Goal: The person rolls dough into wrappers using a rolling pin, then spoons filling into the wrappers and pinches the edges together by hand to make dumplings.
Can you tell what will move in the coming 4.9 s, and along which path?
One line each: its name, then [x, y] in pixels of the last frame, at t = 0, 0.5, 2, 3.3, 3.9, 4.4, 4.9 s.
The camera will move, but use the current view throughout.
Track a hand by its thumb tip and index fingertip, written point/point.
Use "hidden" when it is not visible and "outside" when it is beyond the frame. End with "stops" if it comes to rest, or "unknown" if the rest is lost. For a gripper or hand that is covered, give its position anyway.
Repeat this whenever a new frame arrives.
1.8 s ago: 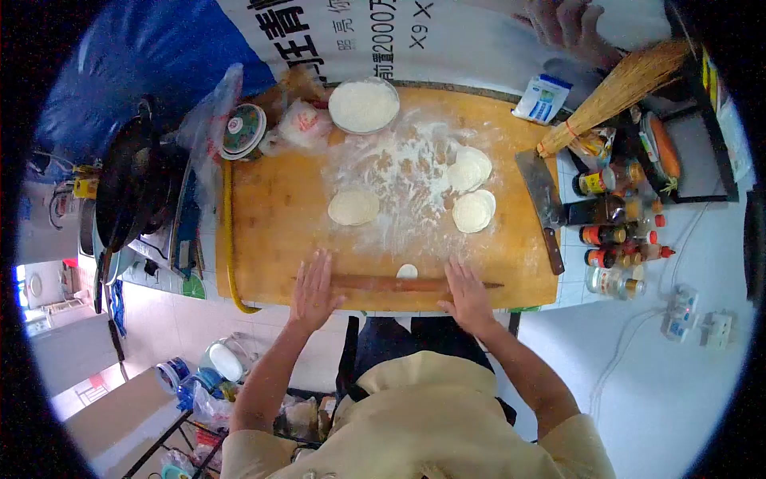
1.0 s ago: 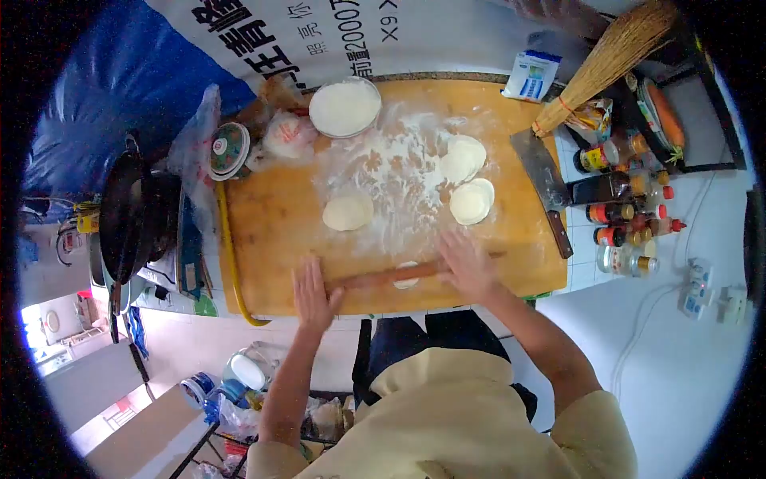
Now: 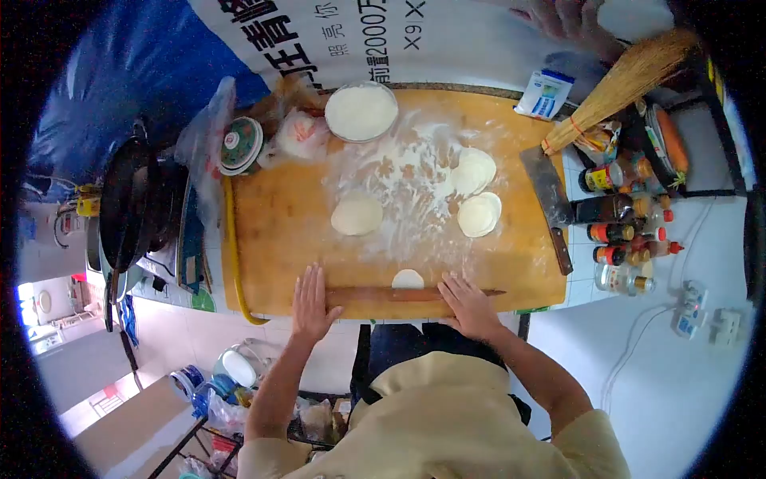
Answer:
wooden rolling pin: [399, 295] [395, 282] [380, 322] [397, 305] [402, 276] [399, 287] [396, 289]
round dough wrapper: [408, 284] [408, 284] [361, 234] [361, 217] stops
left hand: [339, 294]/[320, 260] [335, 291]/[318, 256] [350, 336]/[347, 327] [350, 309]/[353, 299] [354, 293]/[338, 257] [349, 306]/[332, 269] [343, 312]/[330, 274]
right hand: [443, 320]/[441, 283] [440, 298]/[441, 261] [363, 228]/[361, 223] [426, 287]/[419, 272] [453, 280]/[455, 247] [456, 296]/[452, 263] [447, 293]/[442, 260]

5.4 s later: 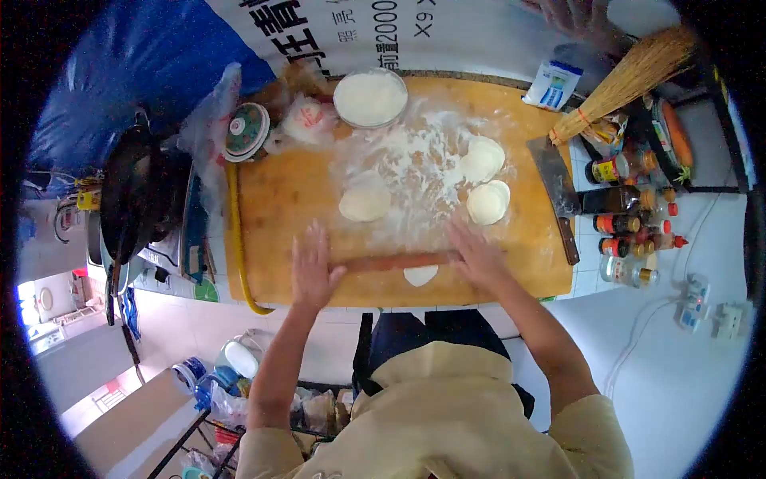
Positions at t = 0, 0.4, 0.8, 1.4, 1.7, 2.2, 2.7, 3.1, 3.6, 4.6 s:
wooden rolling pin: [399, 261] [396, 261] [394, 259] [393, 287] [416, 247] [532, 183] [537, 191] stops
round dough wrapper: [420, 269] [420, 269] [420, 269] [420, 269] [420, 269] [421, 270] [383, 206] [372, 178] [368, 167] [365, 194]
left hand: [343, 268]/[323, 230] [340, 261]/[320, 223] [341, 255]/[326, 215] [328, 292]/[324, 274] [357, 259]/[354, 243] [412, 269]/[400, 253] [392, 224]/[392, 216] [365, 179]/[350, 165] [370, 166]/[359, 158] [378, 207]/[355, 177]
right hand: [453, 265]/[454, 228] [452, 272]/[451, 236] [452, 278]/[453, 239] [448, 307]/[445, 274] [474, 275]/[480, 259] [538, 239]/[547, 234] [544, 237]/[559, 224] [538, 250]/[552, 235] [525, 265]/[546, 247] [497, 292]/[503, 281]

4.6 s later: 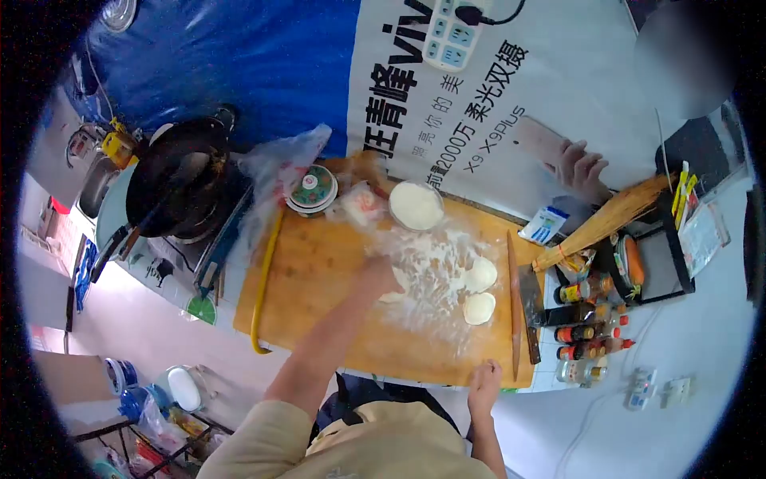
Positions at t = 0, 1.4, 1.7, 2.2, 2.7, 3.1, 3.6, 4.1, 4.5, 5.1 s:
round dough wrapper: [394, 279] outside outside outside outside outside outside outside outside outside
stack of dough wrappers: [390, 286] outside outside outside outside outside outside outside outside outside
left hand: [398, 292]/[384, 263] outside outside outside outside outside outside outside outside outside
right hand: [478, 374]/[483, 366] [444, 318]/[435, 316] [416, 344]/[408, 339] outside outside outside outside outside outside outside

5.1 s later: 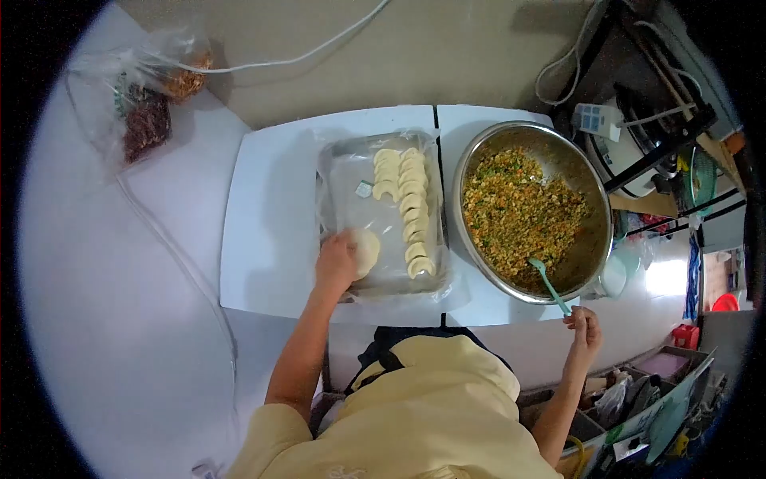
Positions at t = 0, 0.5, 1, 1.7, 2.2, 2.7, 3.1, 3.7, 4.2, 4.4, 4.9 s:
round dough wrapper: [359, 251] [353, 251] [383, 221] [474, 245] [477, 244] [489, 248] [528, 237] [524, 233] [526, 239] [526, 242] [547, 257]
mint green spoon: [551, 286] [551, 285] [557, 263] [543, 275] [545, 278] [567, 269] [564, 272] [549, 273] [554, 276] [555, 278] hidden
left hand: [355, 252]/[349, 235] [349, 246]/[343, 229] [379, 231]/[381, 214] [458, 225]/[470, 225] [468, 224]/[479, 222] [485, 236]/[491, 235] [516, 221]/[533, 222] [515, 219]/[528, 218] [522, 221]/[534, 221] [522, 225]/[535, 224] [538, 235]/[552, 237]
right hand: [581, 314]/[575, 310] [551, 302]/[555, 284] [568, 276]/[569, 266] [553, 279]/[549, 274] [562, 278]/[551, 274] [594, 274]/[579, 271] [578, 294]/[574, 281] [544, 310]/[552, 286] [555, 299]/[559, 281] [547, 304]/[553, 281] [534, 268]/[556, 238]

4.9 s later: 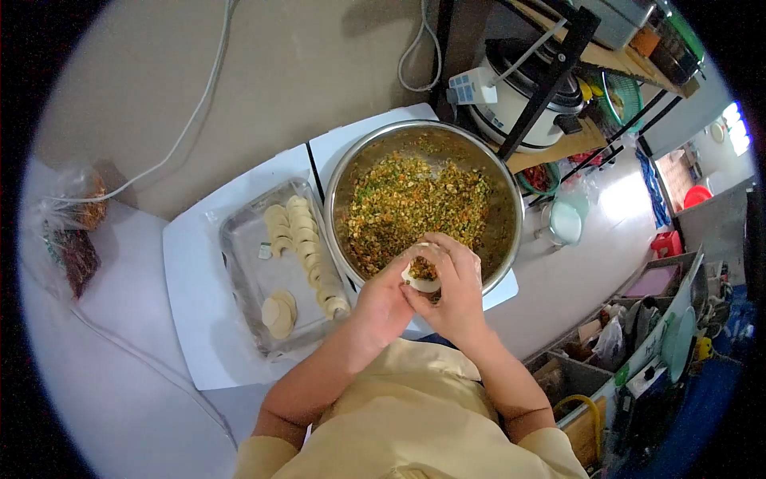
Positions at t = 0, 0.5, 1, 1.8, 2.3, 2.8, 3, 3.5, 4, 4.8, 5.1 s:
left hand: [405, 253]/[427, 246] [405, 255]/[427, 246] [407, 255]/[428, 248] [435, 301]/[438, 255] [431, 296]/[441, 255] [436, 286]/[440, 257] [434, 278]/[439, 254] [426, 264]/[439, 246] [422, 262]/[436, 249] [421, 262]/[427, 253] [420, 265]/[425, 254]
right hand: [411, 288]/[421, 252] [416, 287]/[424, 253] [419, 285]/[431, 251] [439, 294]/[437, 285] [443, 300]/[444, 272] [443, 283]/[442, 268] [439, 273]/[445, 256] [449, 276]/[456, 252] [450, 262]/[456, 245] [449, 262]/[450, 243] [447, 269]/[447, 258]

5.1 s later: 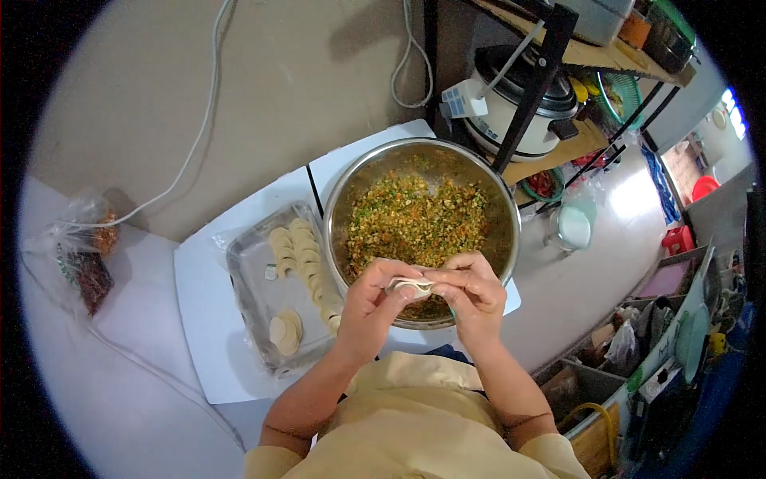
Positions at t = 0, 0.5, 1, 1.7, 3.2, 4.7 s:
round dough wrapper: [412, 287] [411, 287] [417, 290] [413, 288] [423, 280] [431, 297]
left hand: [406, 286]/[411, 276] [410, 285]/[417, 274] [417, 290]/[421, 280] [418, 288]/[412, 269] [433, 294]/[435, 271] [435, 299]/[439, 294]

